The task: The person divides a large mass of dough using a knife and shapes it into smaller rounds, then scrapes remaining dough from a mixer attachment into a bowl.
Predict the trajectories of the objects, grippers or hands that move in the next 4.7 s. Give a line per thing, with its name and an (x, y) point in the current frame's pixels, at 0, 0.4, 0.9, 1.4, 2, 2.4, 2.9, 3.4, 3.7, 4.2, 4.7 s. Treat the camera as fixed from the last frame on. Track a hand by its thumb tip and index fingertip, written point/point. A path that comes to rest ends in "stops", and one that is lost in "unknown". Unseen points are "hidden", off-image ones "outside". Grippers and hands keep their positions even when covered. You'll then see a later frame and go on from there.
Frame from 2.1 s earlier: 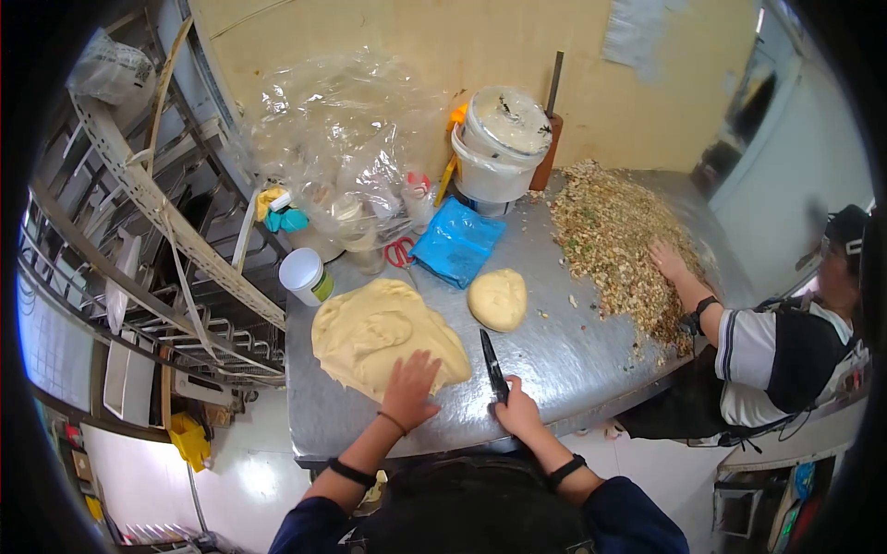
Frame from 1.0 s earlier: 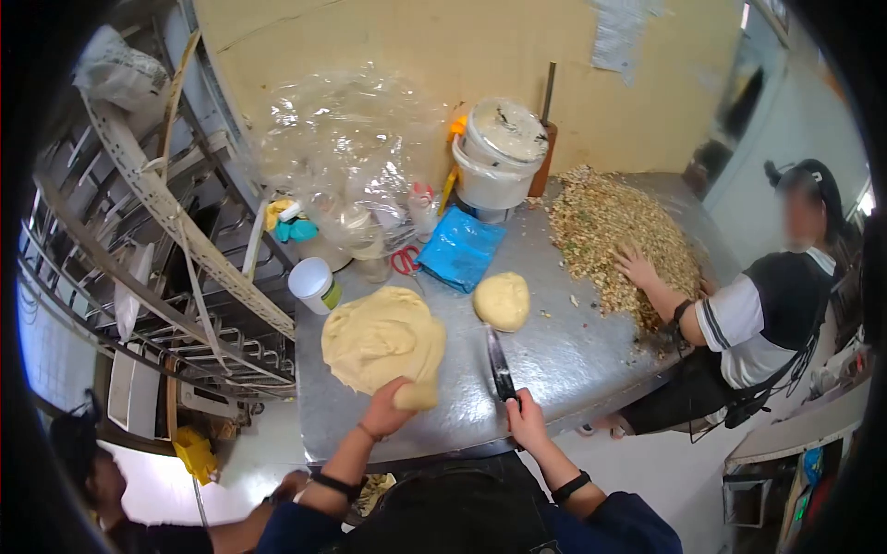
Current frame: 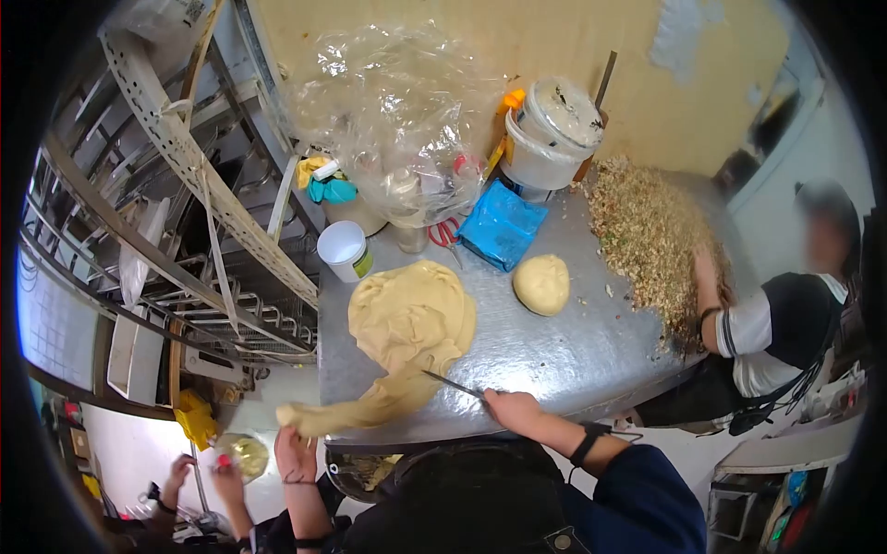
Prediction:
black knife: (457, 386) (488, 388) (458, 364) (389, 375) (441, 399) (414, 305) (430, 306) stops
dough portion: hidden hidden hidden (360, 452) (265, 478) (293, 436) (446, 401) (478, 383) (446, 396) (394, 371) (460, 394)
left hand: (290, 428)/(292, 415) (438, 407)/(397, 368) (408, 420)/(399, 408) (358, 474)/(348, 466) (250, 489)/(240, 479) (252, 467)/(245, 445) (376, 395)/(400, 374) (422, 366)/(443, 347) (377, 388)/(447, 364) (349, 361)/(373, 344) (409, 346)/(451, 340)
right hand: (489, 406)/(490, 399) (517, 413)/(523, 409) (495, 391)/(498, 387) (417, 394)/(419, 388) (471, 415)/(470, 405) (430, 352)/(430, 317) (504, 406)/(469, 340) (545, 375)/(500, 348) (484, 427)/(462, 382) (501, 376)/(482, 334) (499, 351)/(451, 352)

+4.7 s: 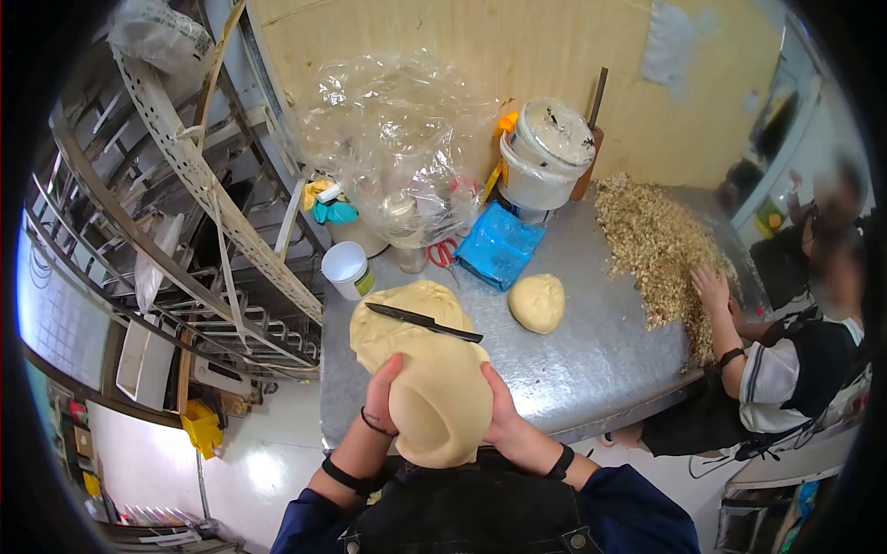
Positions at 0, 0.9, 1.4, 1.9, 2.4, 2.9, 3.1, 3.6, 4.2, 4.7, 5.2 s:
dough portion: (441, 402) (425, 415) (368, 377) (440, 391) (432, 399) (437, 428) (444, 415) (465, 411) (435, 397) (468, 403) (482, 399)
left hand: (393, 354)/(435, 351) (357, 406)/(415, 374) (311, 381)/(348, 353) (371, 371)/(415, 359) (375, 369)/(418, 356) (385, 389)/(425, 384) (402, 363)/(430, 364) (400, 355)/(452, 360) (398, 388)/(398, 362) (445, 386)/(422, 353) (451, 379)/(446, 363)
right hand: (480, 362)/(434, 362) (473, 388)/(434, 372) (471, 392)/(444, 385) (488, 378)/(450, 363) (462, 394)/(440, 369) (472, 378)/(431, 382) (492, 375)/(442, 375) (516, 370)/(463, 367) (471, 390)/(467, 350) (478, 404)/(465, 388) (472, 443)/(472, 386)

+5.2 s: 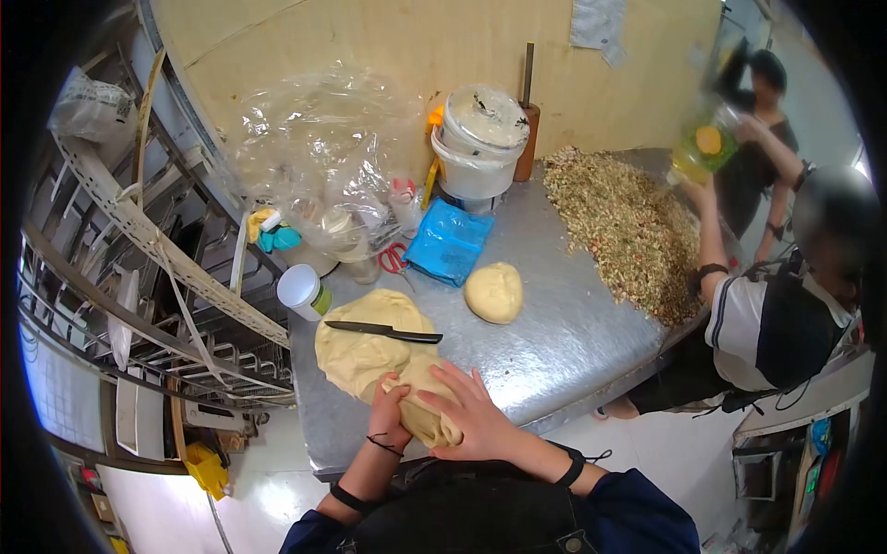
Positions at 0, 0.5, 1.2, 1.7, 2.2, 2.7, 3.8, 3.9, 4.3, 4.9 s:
black knife: (384, 331) (384, 331) (384, 331) (384, 331) (384, 331) (384, 331) (381, 338) (396, 344) (386, 357) (339, 350)
large dough mass: (371, 342) (371, 342) (371, 342) (371, 342) (371, 342) (371, 342) (371, 342) (371, 342) (371, 351) (353, 356)
dough portion: (430, 407) (495, 400) (541, 363) stops
left hand: (408, 387)/(402, 372) (487, 384)/(483, 363) (527, 373)/(528, 344) (537, 375)/(533, 346) (531, 367)/(529, 338) (454, 425)/(448, 405) (322, 357)/(307, 341) (328, 343)/(313, 327) (339, 338)/(339, 324) (334, 418)/(330, 402)
right hand: (434, 449)/(420, 394) (520, 380)/(514, 374) (565, 358)/(570, 331) (540, 372)/(542, 344) (539, 362)/(541, 335) (518, 366)/(513, 346) (402, 378)/(406, 368) (416, 406)/(415, 391) (395, 396)/(395, 386) (357, 370)/(360, 366)

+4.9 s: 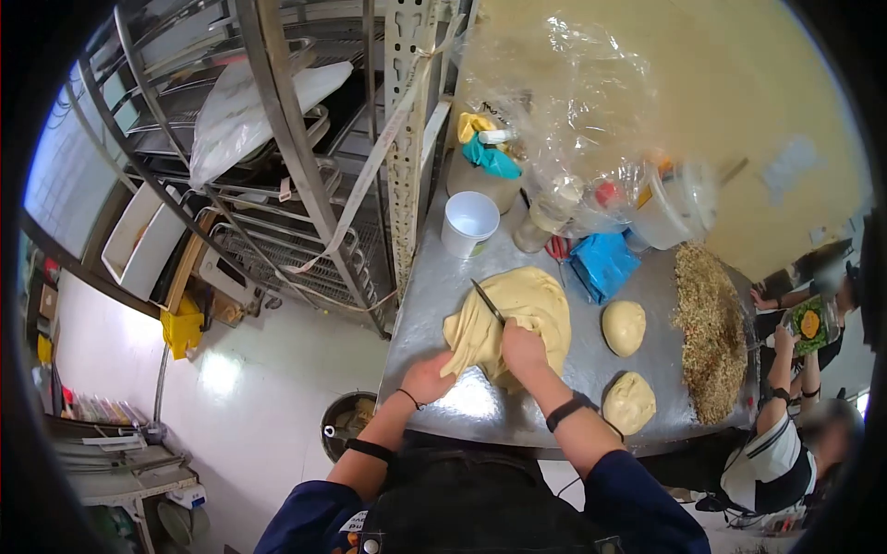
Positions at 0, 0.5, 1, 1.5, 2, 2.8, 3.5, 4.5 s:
black knife: (491, 306) (505, 345) (535, 405) (513, 338) (487, 355) (550, 432) (483, 368) hidden
large dough mass: (513, 323) (521, 332) (523, 328) (527, 330) (539, 339) (547, 319) stops
dough portion: hidden hidden hidden hidden (458, 388) (456, 388) (436, 408) (602, 409)
left hand: (454, 375)/(454, 355) (421, 416)/(425, 396) (487, 332)/(474, 297) (480, 348)/(475, 333) (460, 424)/(458, 415) (487, 402)/(502, 376) (434, 427)/(435, 408) (572, 448)/(570, 391)
right hand: (512, 339)/(514, 336) (527, 378)/(529, 374) (553, 443)/(552, 441) (538, 377)/(543, 373) (513, 381)/(514, 379) (561, 466)/(567, 466) (503, 400)/(507, 396) (593, 388)/(533, 389)

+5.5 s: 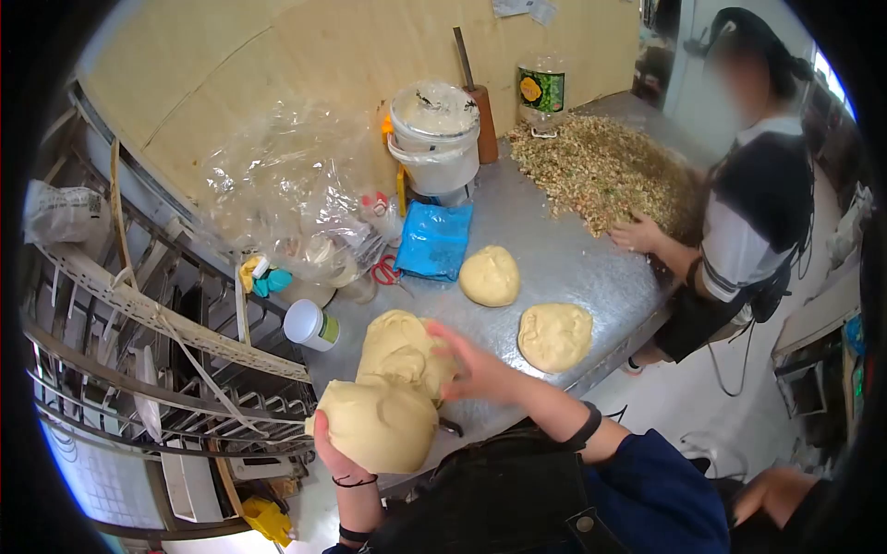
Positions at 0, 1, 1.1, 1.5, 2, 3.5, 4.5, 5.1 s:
dough portion: (377, 424) (431, 396) (439, 384) (431, 393) (412, 409) (395, 411) (426, 399) (428, 398)
left hand: (312, 413)/(345, 386) (389, 362)/(378, 343) (366, 379)/(386, 346) (367, 400)/(404, 372) (345, 409)/(382, 375) (311, 427)/(360, 367) (386, 369)/(423, 353) (374, 430)/(392, 433)
right hand: (434, 391)/(442, 315) (449, 373)/(430, 354) (453, 377)/(438, 344) (435, 368)/(422, 344) (444, 439)/(435, 342) (447, 411)/(418, 346) (460, 353)/(425, 368) (452, 347)/(406, 359)

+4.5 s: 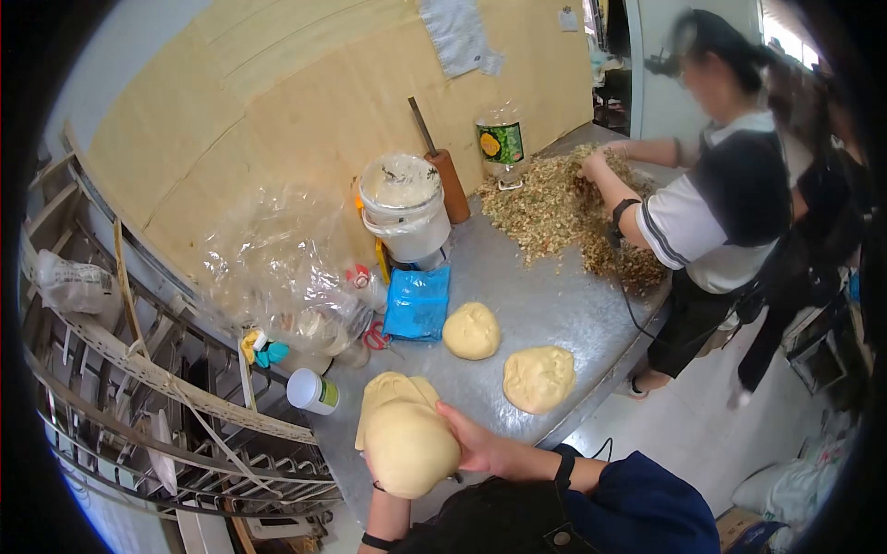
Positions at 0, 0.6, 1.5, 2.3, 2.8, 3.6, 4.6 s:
dough portion: (410, 447) (413, 444) (415, 452) (447, 437) (459, 431) (435, 452) (530, 305)
left hand: (373, 424)/(405, 407) (355, 471)/(374, 476) (350, 448)/(390, 420) (374, 430)/(406, 409) (407, 429)/(434, 403) (393, 454)/(410, 431) (490, 361)/(499, 342)
right hand: (435, 405)/(407, 421) (428, 400)/(389, 414) (423, 424)/(412, 401) (472, 394)/(437, 401) (500, 381)/(465, 395) (496, 398)/(480, 402) (560, 346)/(559, 334)

